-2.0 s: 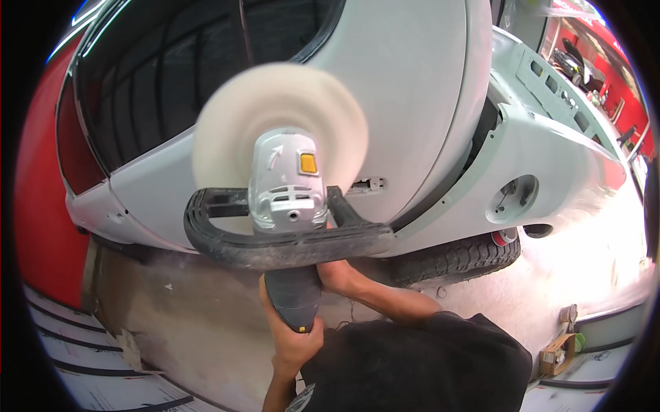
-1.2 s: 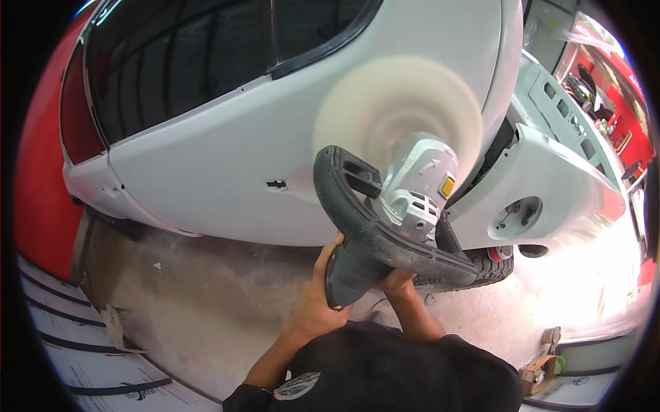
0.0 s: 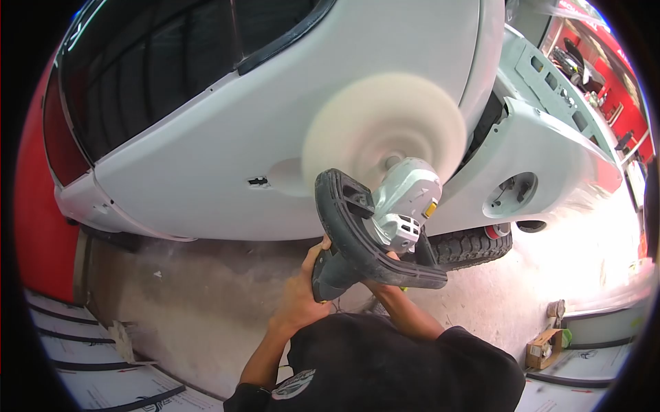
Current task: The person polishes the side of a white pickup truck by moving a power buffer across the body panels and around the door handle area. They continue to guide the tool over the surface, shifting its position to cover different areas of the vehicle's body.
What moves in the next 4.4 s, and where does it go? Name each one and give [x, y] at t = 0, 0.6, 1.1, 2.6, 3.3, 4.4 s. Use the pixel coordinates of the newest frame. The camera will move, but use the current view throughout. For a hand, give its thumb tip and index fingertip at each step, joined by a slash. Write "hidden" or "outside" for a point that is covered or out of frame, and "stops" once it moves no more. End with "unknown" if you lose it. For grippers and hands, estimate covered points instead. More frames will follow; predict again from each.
gray power buffer with round cream pad: [387, 218] [269, 227] [365, 235] [322, 170] [374, 163] [324, 158]
left hand: [332, 290]/[316, 247] [264, 303]/[242, 281] [317, 299]/[304, 258] [319, 285]/[279, 238] [341, 280]/[310, 219] [320, 267]/[279, 219]
right hand: [359, 261]/[353, 257] [253, 269]/[256, 259] [326, 267]/[327, 257] [302, 212]/[303, 185] [368, 200]/[361, 181] [293, 207]/[301, 180]

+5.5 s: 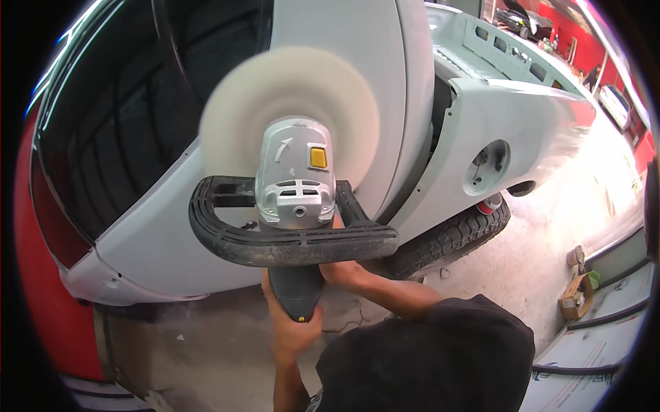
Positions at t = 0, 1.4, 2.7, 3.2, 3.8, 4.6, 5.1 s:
gray power buffer with round cream pad: [296, 201] [327, 229] [303, 235] [365, 195] [369, 188] [371, 209] [385, 156]
left hand: [315, 300]/[268, 264] [305, 313]/[267, 278] [281, 316]/[253, 272] [343, 297]/[299, 244] [350, 294]/[306, 240] [347, 306]/[312, 255] [355, 278]/[318, 219]
right hand: [287, 250]/[281, 241] [341, 259]/[327, 267] [286, 259]/[263, 251] [359, 223]/[352, 232] [378, 225]/[350, 226] [387, 228]/[361, 241] [420, 180]/[377, 180]

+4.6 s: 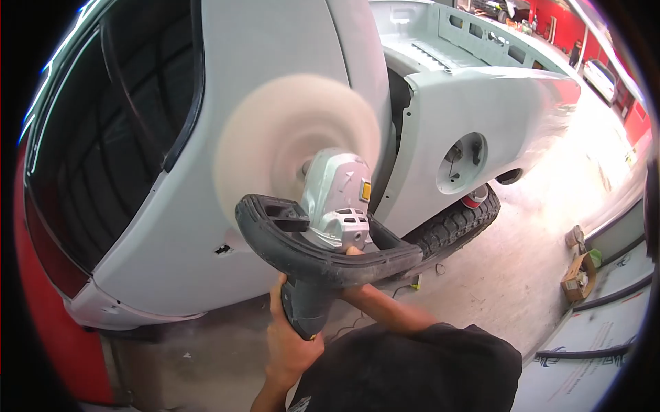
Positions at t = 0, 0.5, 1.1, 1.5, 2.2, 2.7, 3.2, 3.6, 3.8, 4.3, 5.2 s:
gray power buffer with round cream pad: [328, 227] [329, 175] [282, 275] [248, 280] [290, 270] [216, 258] [209, 248] [183, 221] [171, 194] [138, 153] [112, 69]
left hand: [315, 323]/[271, 278] [314, 298]/[267, 246] [283, 345]/[251, 315] [265, 346]/[238, 327] [296, 347]/[265, 317] [269, 351]/[218, 324] [267, 349]/[207, 319] [252, 339]/[188, 304] [244, 327]/[176, 290] [208, 306]/[142, 260] [168, 239]/[106, 182]
right hand: [346, 244]/[323, 258] [369, 195]/[321, 201] [269, 310]/[253, 297] [250, 313]/[234, 298] [286, 306]/[273, 295] [220, 313]/[210, 299] [219, 301]/[194, 296] [190, 265]/[161, 272] [176, 235]/[148, 250] [127, 184]/[118, 206] [93, 68]/[88, 107]

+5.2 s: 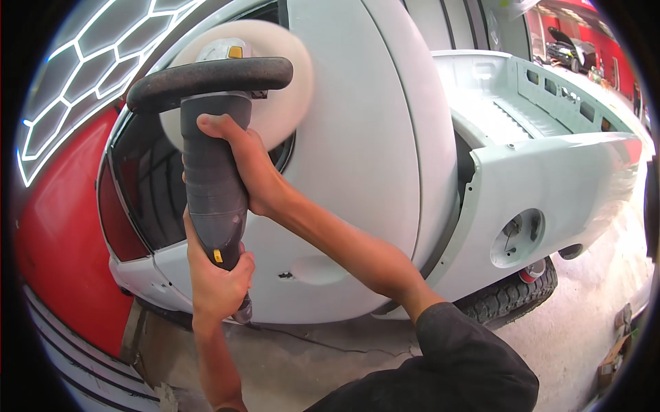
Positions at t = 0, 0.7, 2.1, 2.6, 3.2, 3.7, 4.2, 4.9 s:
gray power buffer with round cream pad: [219, 118] [217, 68] [268, 25] [247, 41] [237, 44] [285, 28] [294, 27] [304, 20]
left hand: [245, 256]/[204, 199] [229, 195]/[204, 148] [264, 158]/[249, 108] [251, 168]/[236, 132] [242, 164]/[229, 138] [269, 175]/[256, 119] [264, 183]/[245, 112] [250, 175]/[239, 119]
right hand: [204, 121]/[197, 141] [205, 51]/[189, 75] [262, 1]/[245, 25] [229, 25]/[222, 46] [217, 28]/[214, 45] [279, 10]/[264, 32] [291, 8]/[272, 30] outside/[275, 19]

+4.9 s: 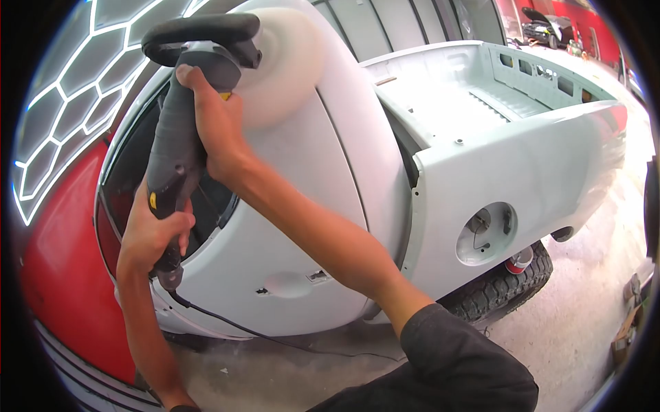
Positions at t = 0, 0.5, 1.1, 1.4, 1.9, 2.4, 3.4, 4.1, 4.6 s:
gray power buffer with round cream pad: [206, 82] [206, 87] [209, 102] [200, 100] [256, 220] [216, 190] [263, 262] [195, 160] [210, 163]
left hand: [190, 218]/[180, 173] [186, 225]/[176, 178] [190, 238]/[179, 192] [192, 227]/[182, 186] [247, 321]/[218, 271] [223, 298]/[207, 253] [260, 341]/[235, 299] [207, 267]/[184, 213] [223, 265]/[202, 220]
right hand: [184, 75]/[185, 87] [184, 78]/[186, 89] [186, 96]/[188, 103] [178, 96]/[183, 103] [228, 258]/[225, 244] [187, 209]/[195, 194] [246, 297]/[245, 282] [168, 166]/[177, 167] [182, 175]/[190, 167]

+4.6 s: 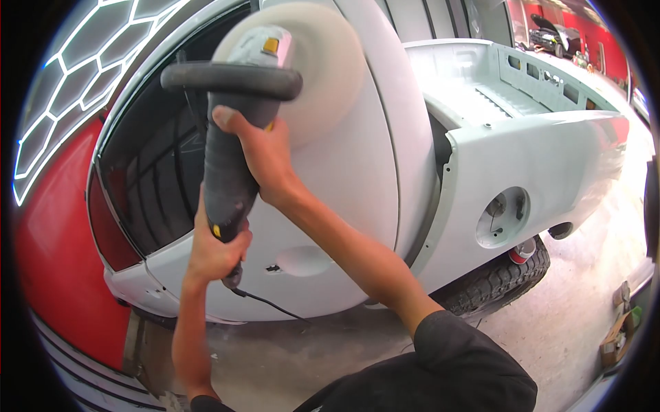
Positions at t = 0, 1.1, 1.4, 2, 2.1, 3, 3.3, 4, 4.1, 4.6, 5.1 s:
gray power buffer with round cream pad: [247, 111] [263, 129] [241, 55] [267, 98] [264, 72] [270, 57] [254, 13] [249, 36] [243, 16] [276, 111] [238, 19]
left hand: [246, 232]/[223, 179] [263, 243]/[237, 191] [240, 175]/[232, 144] [260, 232]/[239, 178] [253, 207]/[236, 154] [257, 192]/[244, 144] [249, 130]/[242, 111] [245, 154]/[236, 133] [238, 130]/[231, 114] [278, 240]/[255, 192] [234, 131]/[228, 121]
right hand: [220, 115]/[225, 112] [238, 125]/[241, 121] [221, 44]/[223, 57] [244, 98]/[243, 103] [241, 69]/[239, 79] [250, 49]/[247, 61] outside/[239, 15] [228, 18]/[230, 34] [224, 2]/[225, 18] [255, 113]/[254, 114] [215, 6]/[218, 21]

